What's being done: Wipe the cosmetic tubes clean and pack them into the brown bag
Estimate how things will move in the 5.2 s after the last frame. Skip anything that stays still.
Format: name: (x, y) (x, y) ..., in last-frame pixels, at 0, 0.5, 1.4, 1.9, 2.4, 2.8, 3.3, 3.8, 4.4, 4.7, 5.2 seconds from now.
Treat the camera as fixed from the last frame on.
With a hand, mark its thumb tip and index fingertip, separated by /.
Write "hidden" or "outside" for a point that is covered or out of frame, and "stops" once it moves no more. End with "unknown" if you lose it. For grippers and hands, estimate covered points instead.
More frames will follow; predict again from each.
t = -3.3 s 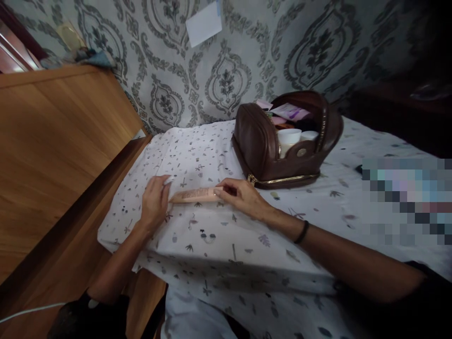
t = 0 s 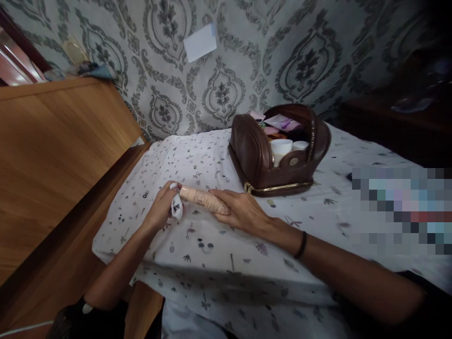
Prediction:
white wipe: (176, 204) (173, 214) (174, 212) (177, 212) (178, 212) (177, 213) (178, 213) (178, 212) (179, 212) stops
left hand: (178, 188)/(182, 189) (185, 205)/(186, 201) (184, 206)/(185, 192) (183, 206)/(185, 191) (181, 203)/(185, 196) stops
right hand: (216, 213)/(207, 194) (215, 216)/(204, 198) (216, 216)/(207, 198) (216, 216)/(207, 199) (217, 218)/(207, 200) stops

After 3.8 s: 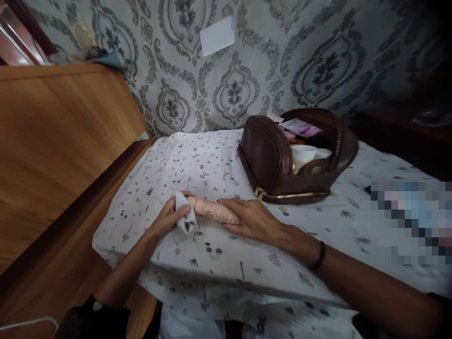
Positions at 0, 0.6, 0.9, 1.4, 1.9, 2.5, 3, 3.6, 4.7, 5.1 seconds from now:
white wipe: (185, 213) (185, 213) (187, 213) (190, 213) (186, 213) (187, 214) (187, 220) stops
left hand: (190, 205)/(193, 197) (190, 204)/(192, 198) (191, 205)/(194, 196) (190, 204)/(193, 198) (186, 200)/(192, 203) (183, 211)/(190, 193) (191, 203)/(193, 201) (186, 195)/(186, 214) (192, 207)/(191, 196) (192, 204)/(192, 196)

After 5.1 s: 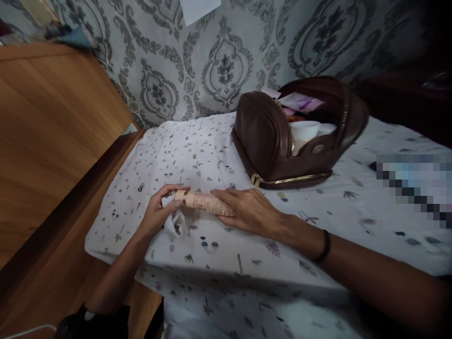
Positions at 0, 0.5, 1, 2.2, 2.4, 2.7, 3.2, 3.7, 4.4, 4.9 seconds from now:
peach cosmetic tube: (206, 202) (207, 202) (207, 198) stops
white wipe: (177, 218) (177, 218) (175, 217) (171, 207) (171, 207) (170, 207) (168, 209) (170, 210) (166, 208) (163, 213)
left hand: (182, 199)/(183, 189) (182, 201)/(182, 190) (183, 193)/(181, 182) (190, 191)/(189, 174) (185, 185)/(185, 173) (188, 191)/(186, 181) (184, 197)/(182, 184) (184, 193)/(180, 182) (184, 182)/(179, 188) (180, 178)/(187, 178)

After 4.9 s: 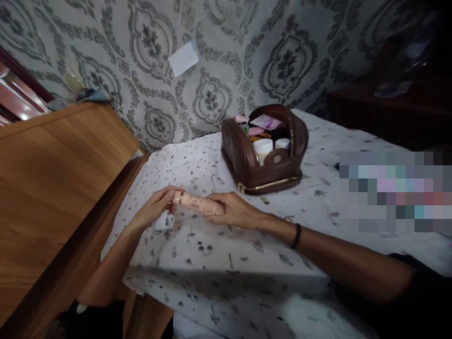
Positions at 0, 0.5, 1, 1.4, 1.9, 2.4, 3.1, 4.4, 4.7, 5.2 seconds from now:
peach cosmetic tube: (201, 204) (202, 205) (202, 204) (202, 202) (202, 203) (205, 205) (209, 202) (210, 209) (207, 201) (212, 197)
white wipe: (165, 221) (166, 221) (170, 219) (160, 222) (158, 221) (164, 220) (171, 217) (192, 200) (182, 187) (206, 178)
left hand: (176, 191)/(184, 192) (181, 199)/(184, 196) (181, 194)/(185, 184) (181, 196)/(183, 189) (178, 192)/(180, 197) (183, 194)/(180, 199) (182, 185)/(185, 185) (191, 183)/(193, 193) (175, 168)/(185, 175) (209, 174)/(207, 175)
right hand: (208, 219)/(202, 206) (208, 220)/(202, 209) (205, 219)/(203, 210) (206, 217)/(203, 208) (206, 218)/(203, 207) (207, 218)/(203, 211) (210, 201)/(201, 211) (208, 220)/(205, 211) (203, 213)/(204, 202) (203, 212)/(207, 198)

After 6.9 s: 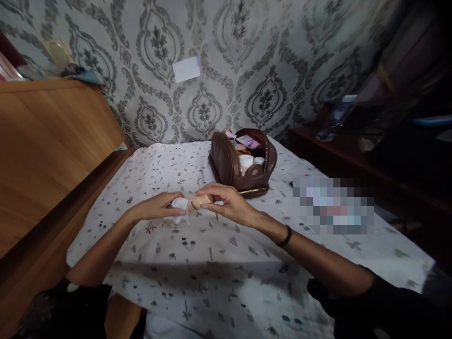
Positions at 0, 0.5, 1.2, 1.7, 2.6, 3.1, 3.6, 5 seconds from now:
peach cosmetic tube: (198, 202) (194, 213) (221, 205) (273, 134) (247, 144) (247, 145) (244, 146) hidden
white wipe: (181, 204) (162, 213) (190, 185) (190, 188) (189, 191) stops
left hand: (185, 212)/(185, 208) (174, 211)/(171, 209) (188, 181)/(190, 169) (190, 181)/(191, 180) (193, 183)/(192, 188) stops
right hand: (201, 204)/(194, 195) (215, 215)/(212, 202) (238, 233)/(236, 219) (283, 141)/(285, 147) (239, 138)/(250, 144) (239, 133)/(249, 156) (241, 141)/(250, 149) unknown

